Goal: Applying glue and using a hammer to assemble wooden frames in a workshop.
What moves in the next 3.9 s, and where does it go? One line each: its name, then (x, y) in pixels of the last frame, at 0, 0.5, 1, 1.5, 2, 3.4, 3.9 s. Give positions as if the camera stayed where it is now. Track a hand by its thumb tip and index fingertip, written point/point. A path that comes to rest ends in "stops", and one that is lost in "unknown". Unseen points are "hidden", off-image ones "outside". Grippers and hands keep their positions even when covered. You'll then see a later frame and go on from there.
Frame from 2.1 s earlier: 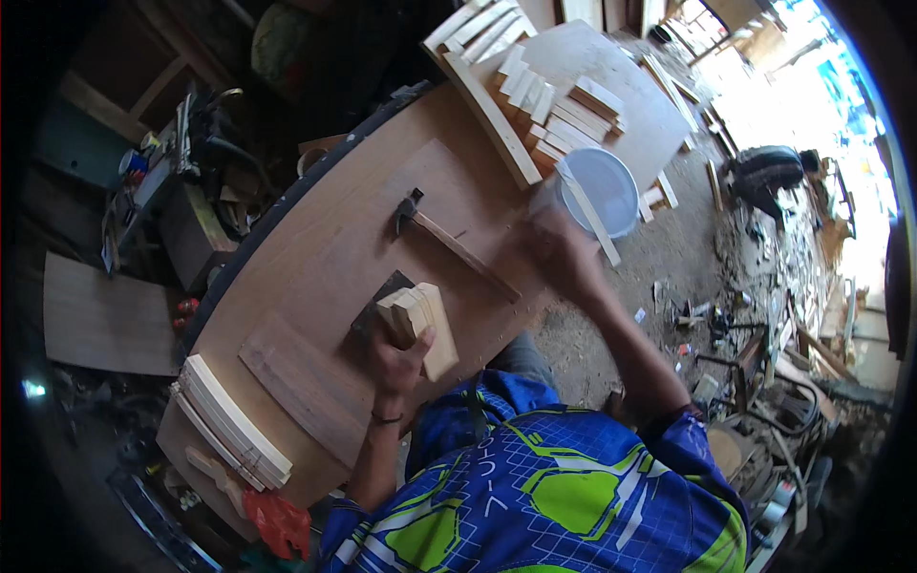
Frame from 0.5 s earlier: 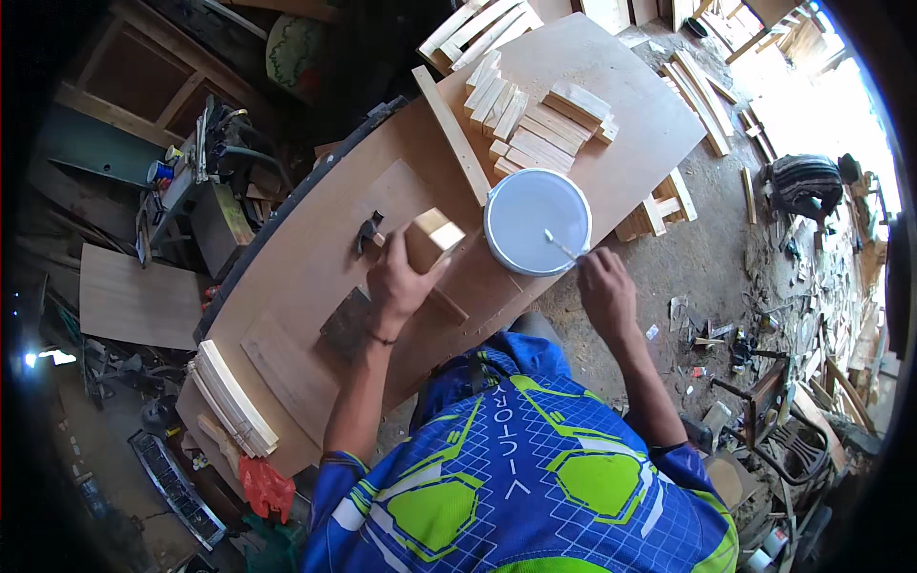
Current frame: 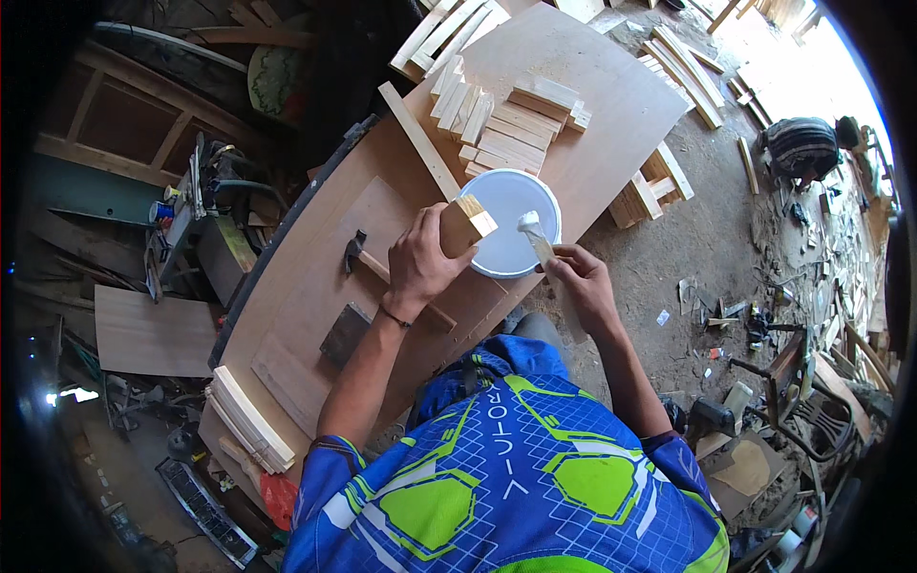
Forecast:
flat wooden glue stick: (545, 252) (521, 250) (518, 248) (546, 255) (527, 297) (463, 296) (466, 311)
short wooden block: (470, 222) (474, 227) (470, 228) (456, 230) (443, 235) (445, 291) (446, 282)
short wooden block: (457, 233) (466, 236) (463, 237) (450, 239) (432, 250) (419, 329) (426, 315)
left hand: (474, 248)/(446, 205) (481, 249)/(459, 203) (478, 249)/(460, 204) (466, 252)/(445, 206) (450, 272)/(429, 220) (417, 367)/(443, 294) (432, 342)/(444, 281)
right hand: (554, 260)/(547, 252) (524, 260)/(519, 244) (520, 258)/(515, 240) (547, 268)/(538, 242) (528, 303)/(519, 289) (499, 311)/(471, 293) (488, 332)/(465, 312)

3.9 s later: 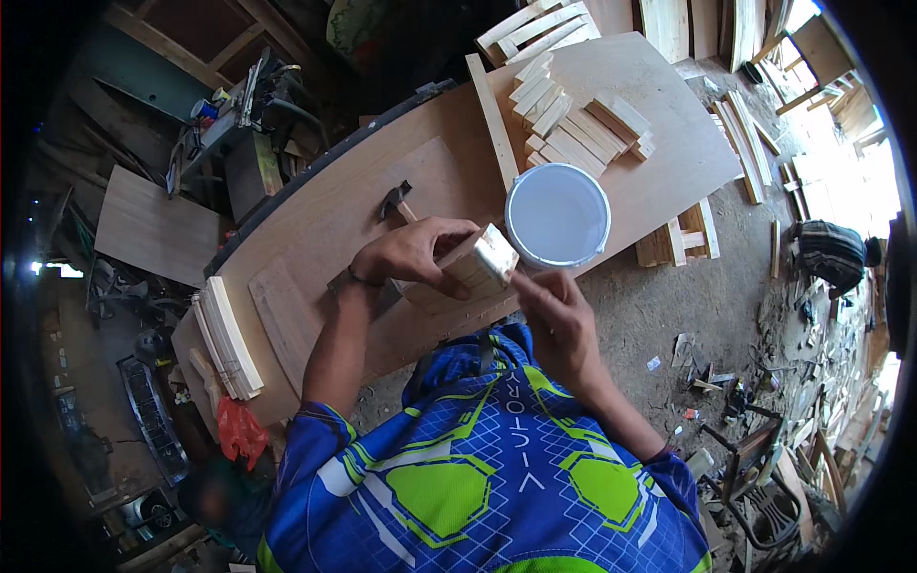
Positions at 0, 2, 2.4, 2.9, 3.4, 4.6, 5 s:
flat wooden glue stick: (513, 278) (543, 237) stops
short wooden block: (473, 258) (460, 198) (471, 184) (420, 235) (360, 281) (360, 277) (353, 287)
short wooden block: (461, 275) (448, 166) stops
long curved wooden rail with nails: (236, 334) (236, 334) (236, 334) (235, 333) (240, 327) (263, 385) (285, 341)
left hand: (466, 301)/(491, 247) (155, 389)/(139, 384) (149, 366)/(140, 339) (226, 304)/(216, 303) (199, 300)/(203, 299) (248, 382)/(232, 367) (328, 304)/(301, 281)
right hand: (526, 306)/(512, 278) (458, 162)/(477, 136) (454, 201)/(467, 172) (394, 257)/(406, 226) (334, 288)/(343, 269) (356, 288)/(345, 269) (349, 291)/(343, 274)

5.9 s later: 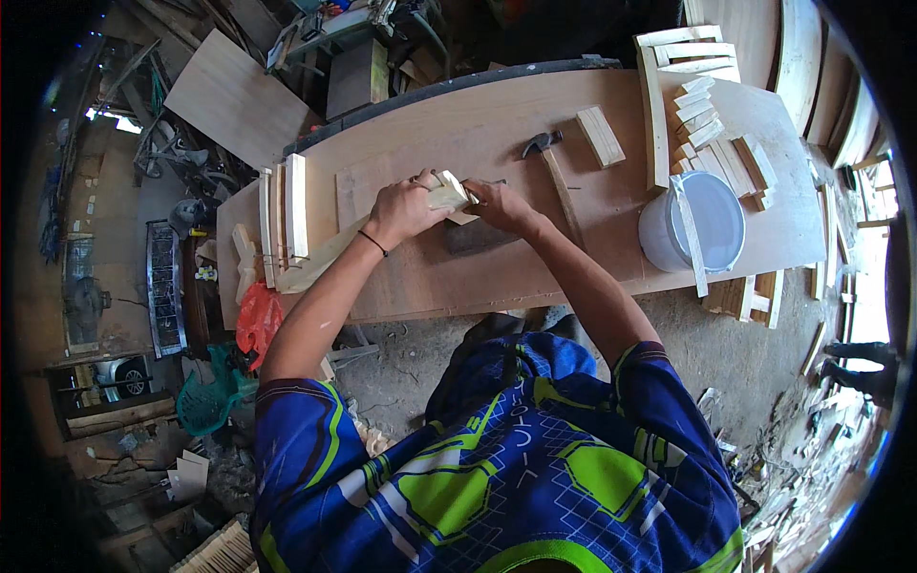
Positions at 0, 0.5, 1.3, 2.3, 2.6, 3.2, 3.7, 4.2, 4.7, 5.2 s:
claw hammer with wooden handle: (559, 183) (559, 183) (562, 173) (470, 205) (784, 232) (862, 241) (574, 243) (541, 248) (803, 312) (808, 306)
short wooden block: (463, 213) (462, 215) (464, 208) (469, 205) (472, 205) (472, 204) (468, 203) (473, 189) (461, 214) (465, 213)
long curved wooden rail with nails: (364, 232) (360, 232) (364, 227) (361, 231) (361, 232) (364, 227) (362, 235) (388, 284) (365, 244) (364, 244)
right hand: (464, 210)/(461, 191) (464, 208)/(461, 192) (568, 199)/(571, 190) (507, 233)/(521, 220) (656, 220)/(644, 193) (678, 222)/(687, 180) (570, 279)/(585, 280) (549, 280)/(559, 279) (793, 309)/(783, 302) (809, 311)/(805, 302)

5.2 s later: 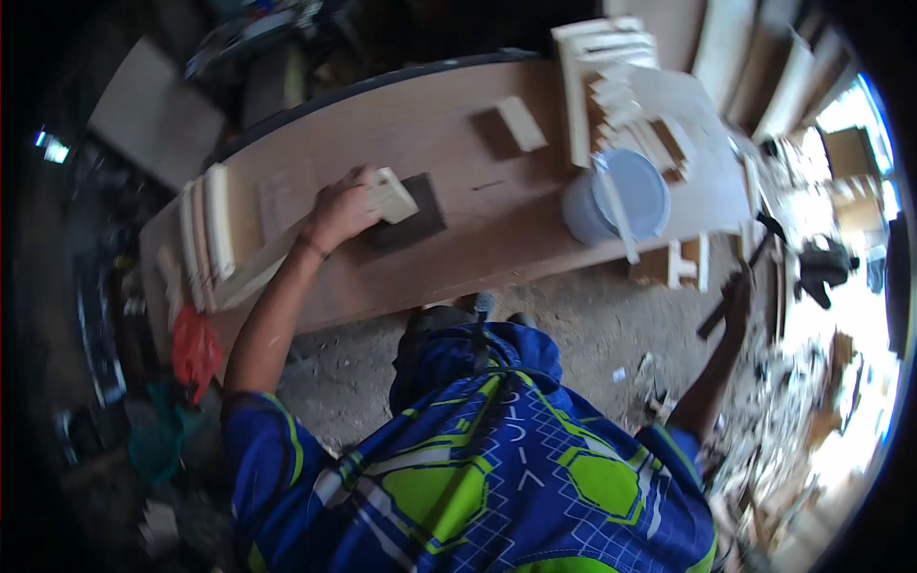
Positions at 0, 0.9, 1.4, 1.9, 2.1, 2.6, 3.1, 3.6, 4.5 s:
claw hammer with wooden handle: (745, 272) (427, 212) (419, 214) (438, 228) (476, 258) (464, 214) stops
short wooden block: (397, 205) (401, 204) (402, 207) (400, 206) (402, 205) (338, 253) (286, 299) (289, 266) (262, 273)
short wooden block: (520, 125) (520, 125) (520, 125) (520, 125) (520, 125) (524, 124) (519, 122) (470, 173) (397, 201)
long curved wooden rail with nails: (298, 241) (302, 217) (305, 217) (306, 212) (313, 216) (336, 191) (343, 208) (348, 209) (309, 202)
left hand: (381, 205)/(377, 174) (357, 216)/(351, 185) (360, 211)/(357, 179) (361, 215)/(358, 182) (368, 216)/(358, 178) (249, 199)/(280, 192) (276, 234)/(295, 222) (337, 258)/(338, 233) (319, 221)/(311, 178)
right hand: (746, 277)/(741, 269) (466, 240)/(479, 234) (477, 244)/(482, 239) (516, 273)/(528, 270) (488, 285)/(503, 284) (499, 147)/(514, 130) (511, 125)/(526, 125) (478, 156)/(453, 157) (402, 202)/(415, 180)

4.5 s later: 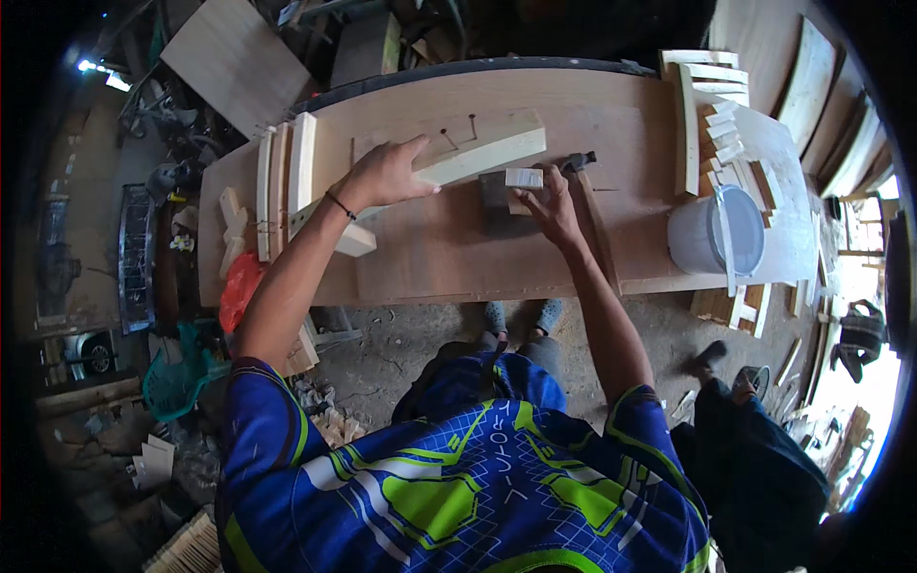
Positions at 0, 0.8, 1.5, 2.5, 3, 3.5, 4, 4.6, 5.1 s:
claw hammer with wooden handle: (593, 215) (593, 215) (593, 215) (593, 215) (593, 215) (593, 197) (577, 216) (715, 239) (557, 284)
short wooden block: (523, 188) (512, 186) (511, 190) (510, 191) (511, 192) (515, 190) (505, 192) (494, 198) (490, 195)
long curved wooden rail with nails: (423, 172) (442, 168) (447, 173) (447, 173) (447, 175) (446, 176) (440, 180) stops
left hand: (432, 193)/(427, 147) (454, 184)/(451, 149) (462, 192)/(455, 159) (462, 193)/(457, 160) (464, 194)/(458, 162) (464, 193)/(460, 158) (464, 192)/(464, 159) (462, 191)/(457, 164) (455, 196)/(452, 167)
right hand: (520, 190)/(535, 170) (504, 180)/(513, 160) (504, 184)/(513, 163) (502, 187)/(511, 170) (505, 185)/(515, 168) (594, 217)/(600, 212) (563, 256)/(584, 245) (629, 280)/(654, 255) (557, 312)/(570, 315)

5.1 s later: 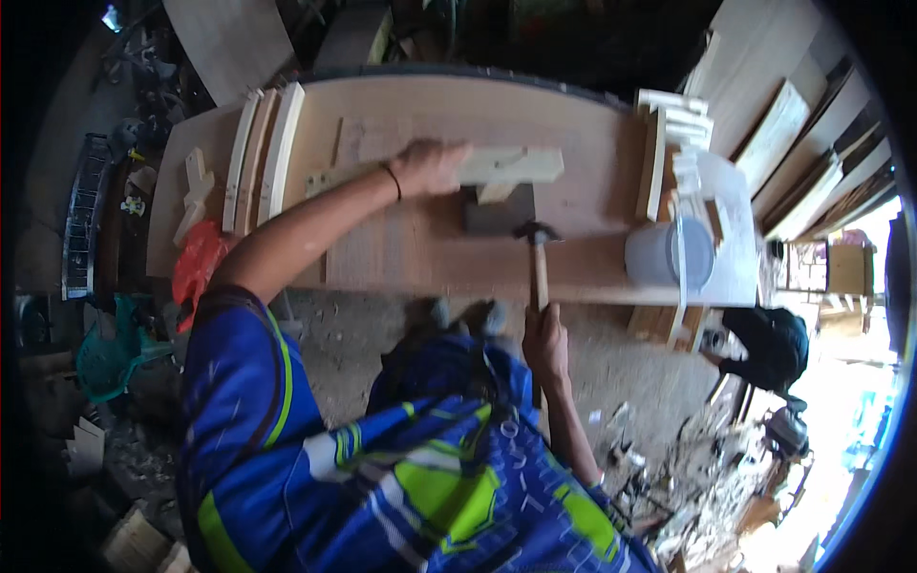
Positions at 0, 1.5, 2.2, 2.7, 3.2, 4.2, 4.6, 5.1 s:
claw hammer with wooden handle: (539, 284) (549, 303) (779, 414) (601, 249) (546, 263) (562, 195) (583, 180) (538, 220)
short wooden block: hidden (336, 283) hidden hidden hidden (347, 257) stops
short wooden block: (496, 192) (526, 262) (511, 210) (490, 210) (512, 209) hidden hidden hidden
long curved wooden rail with nails: (436, 169) (452, 196) (452, 179) (431, 181) (453, 178) (456, 245) stops
loose dark nail: (577, 208) (577, 208) (577, 208) hidden hidden hidden hidden (474, 230)
left hand: (452, 188)/(456, 161) (454, 226)/(469, 200) (468, 197)/(472, 169) (459, 196)/(464, 169) (463, 192)/(473, 163) (498, 260)/(484, 236) (482, 228)/(493, 220) (483, 244)/(486, 237)
right hand: (530, 311)/(541, 315) (558, 304)/(540, 325) (731, 367)/(754, 363) (612, 302)/(622, 300) (548, 310)/(555, 308) (579, 215)/(580, 212) (579, 226)/(586, 218) (502, 252)/(505, 252)

